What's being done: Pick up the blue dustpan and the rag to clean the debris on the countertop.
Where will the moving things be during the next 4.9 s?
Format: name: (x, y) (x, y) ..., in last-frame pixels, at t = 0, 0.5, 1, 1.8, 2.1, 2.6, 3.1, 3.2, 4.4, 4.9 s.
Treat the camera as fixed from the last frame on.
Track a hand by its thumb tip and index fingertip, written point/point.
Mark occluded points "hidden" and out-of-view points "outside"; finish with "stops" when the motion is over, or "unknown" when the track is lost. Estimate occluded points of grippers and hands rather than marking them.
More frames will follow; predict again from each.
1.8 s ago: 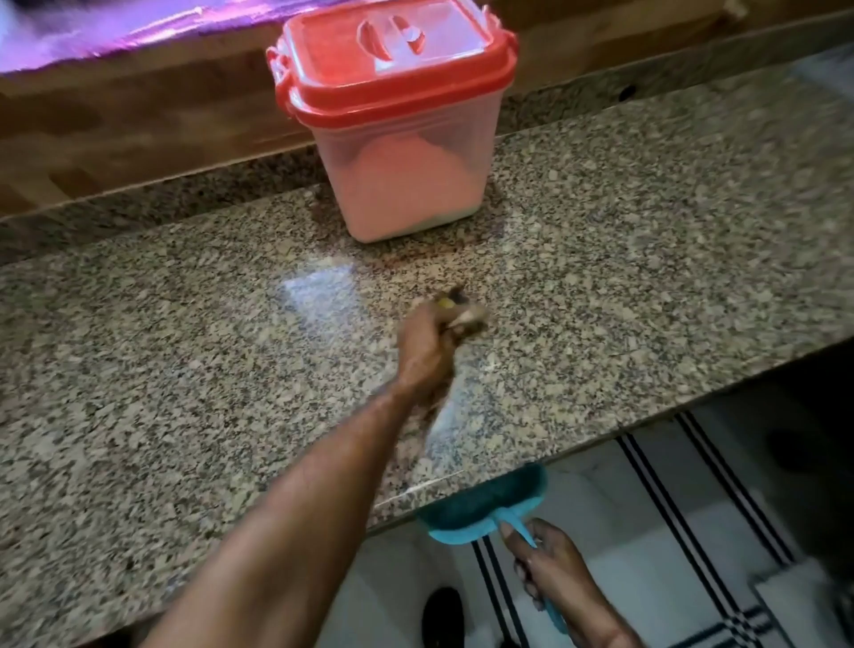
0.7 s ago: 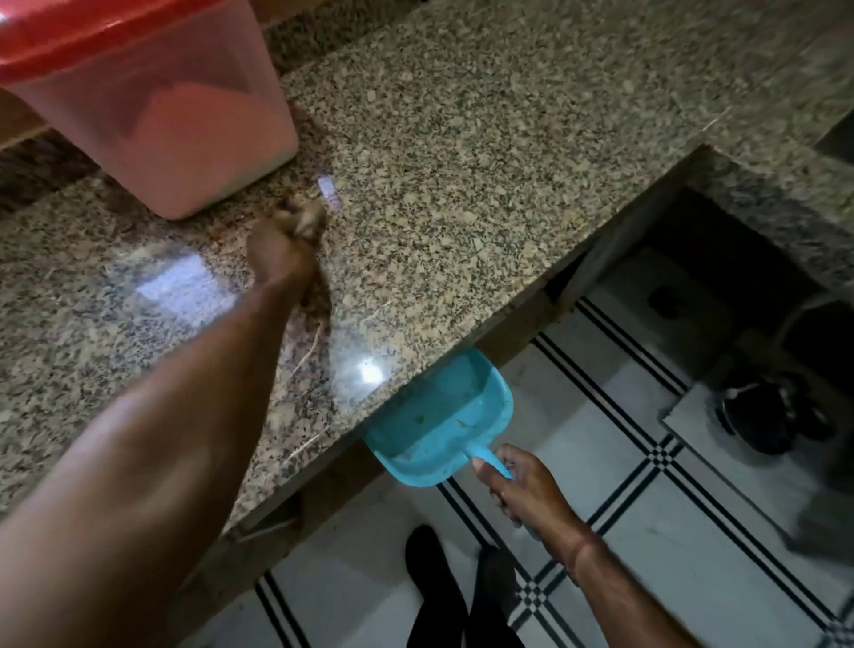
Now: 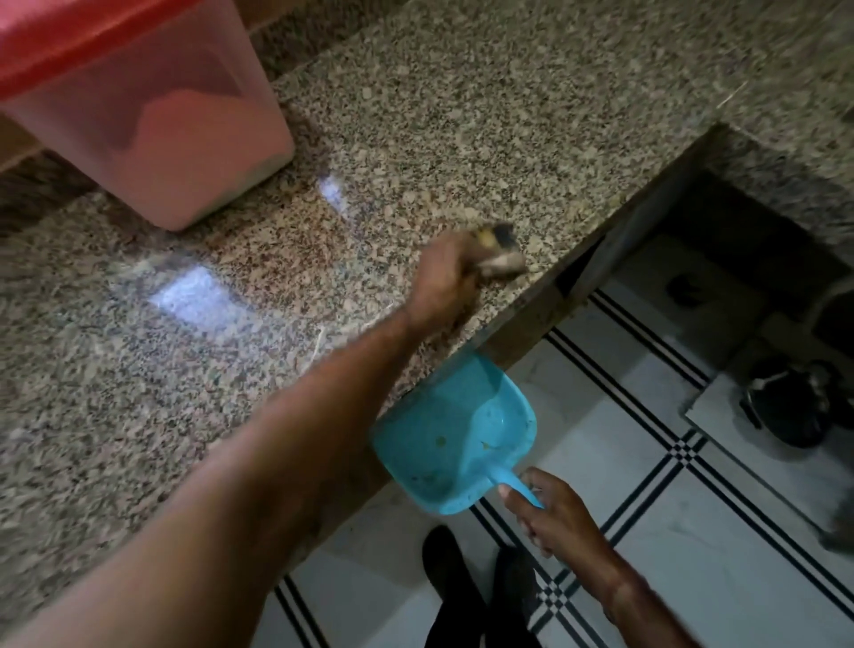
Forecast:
blue plastic dustpan: (456, 434) (450, 438) (432, 469) (416, 501) (410, 519) (440, 522) (429, 508) (430, 509) (424, 525) (430, 533)
folded grey rag: (496, 254) (344, 246) (293, 284) (250, 379) (312, 368) (368, 371) (385, 375) (386, 372) (383, 375) (398, 415)
left hand: (499, 269)/(502, 268) (370, 251)/(370, 257) (282, 283)/(292, 290) (265, 374)/(264, 372) (318, 365)/(318, 363) (364, 374)/(365, 367) (384, 384)/(376, 376) (390, 387)/(381, 379) (397, 393)/(386, 368) (399, 431)/(389, 413)
right hand: (500, 484)/(513, 502) (493, 492)/(511, 512) (486, 519)/(510, 531) (475, 548)/(487, 557) (474, 567)/(495, 575) (505, 570)/(518, 577) (488, 554)/(493, 557) (492, 557)/(495, 562) (474, 566)/(483, 579) (478, 577)/(485, 593)

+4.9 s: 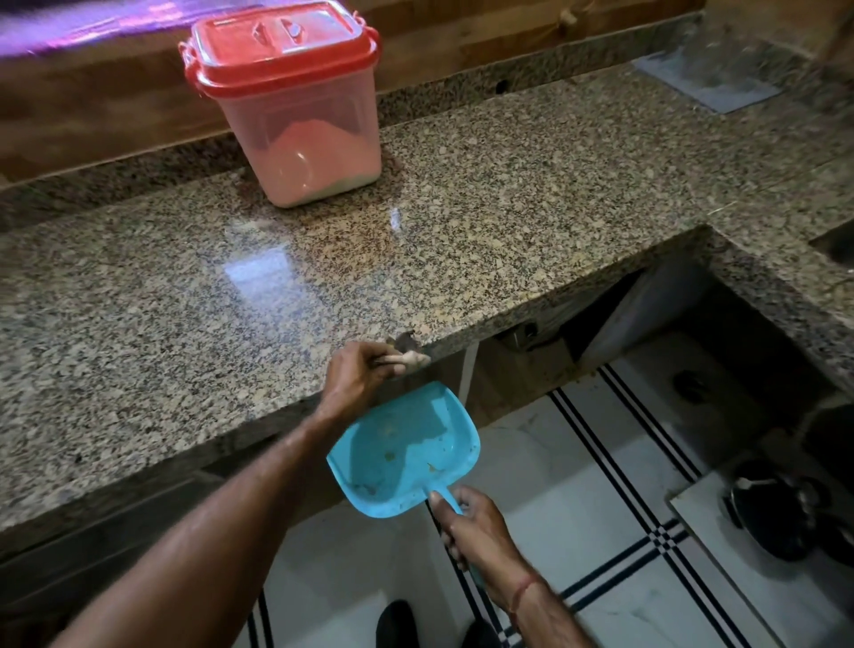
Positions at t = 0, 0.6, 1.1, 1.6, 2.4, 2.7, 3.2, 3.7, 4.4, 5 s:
blue plastic dustpan: (404, 450) (392, 457) (386, 469) (203, 595) outside outside outside outside outside outside
folded grey rag: (404, 357) (351, 346) (365, 433) (143, 592) outside outside outside outside outside outside
left hand: (402, 368)/(398, 355) (363, 348)/(351, 340) (361, 422)/(360, 419) (125, 584)/(123, 587) outside outside outside outside outside unknown
right hand: (431, 491)/(434, 508) (424, 498)/(425, 515) (406, 501)/(413, 516) (240, 626)/(282, 626) outside outside outside outside outside outside

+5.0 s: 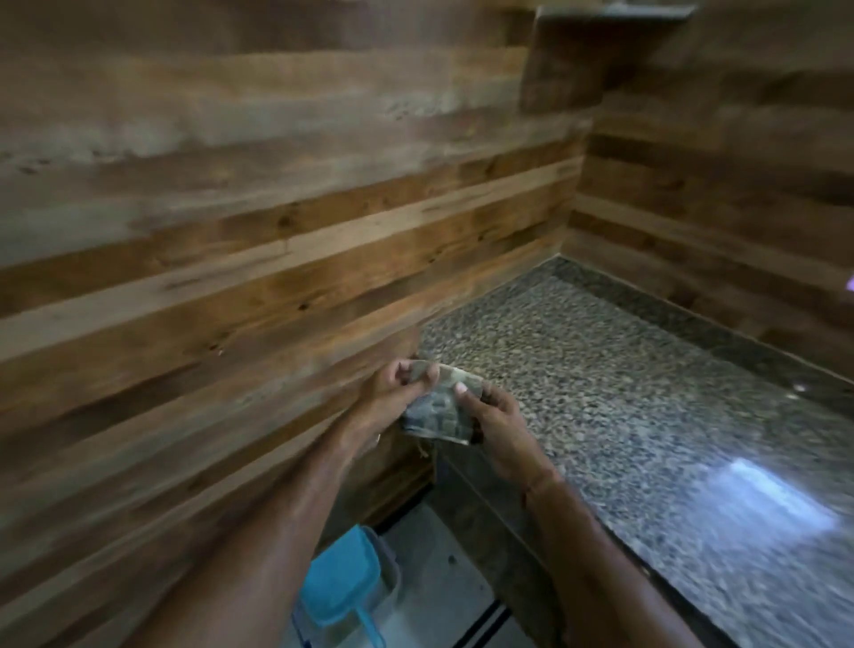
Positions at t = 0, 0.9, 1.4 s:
folded grey rag: (442, 402) (584, 441) (582, 448)
left hand: (440, 373)/(428, 374) (570, 445)/(580, 428) (560, 438)/(564, 412)
right hand: (455, 392)/(441, 387) (597, 452)/(599, 438) (598, 455)/(609, 444)

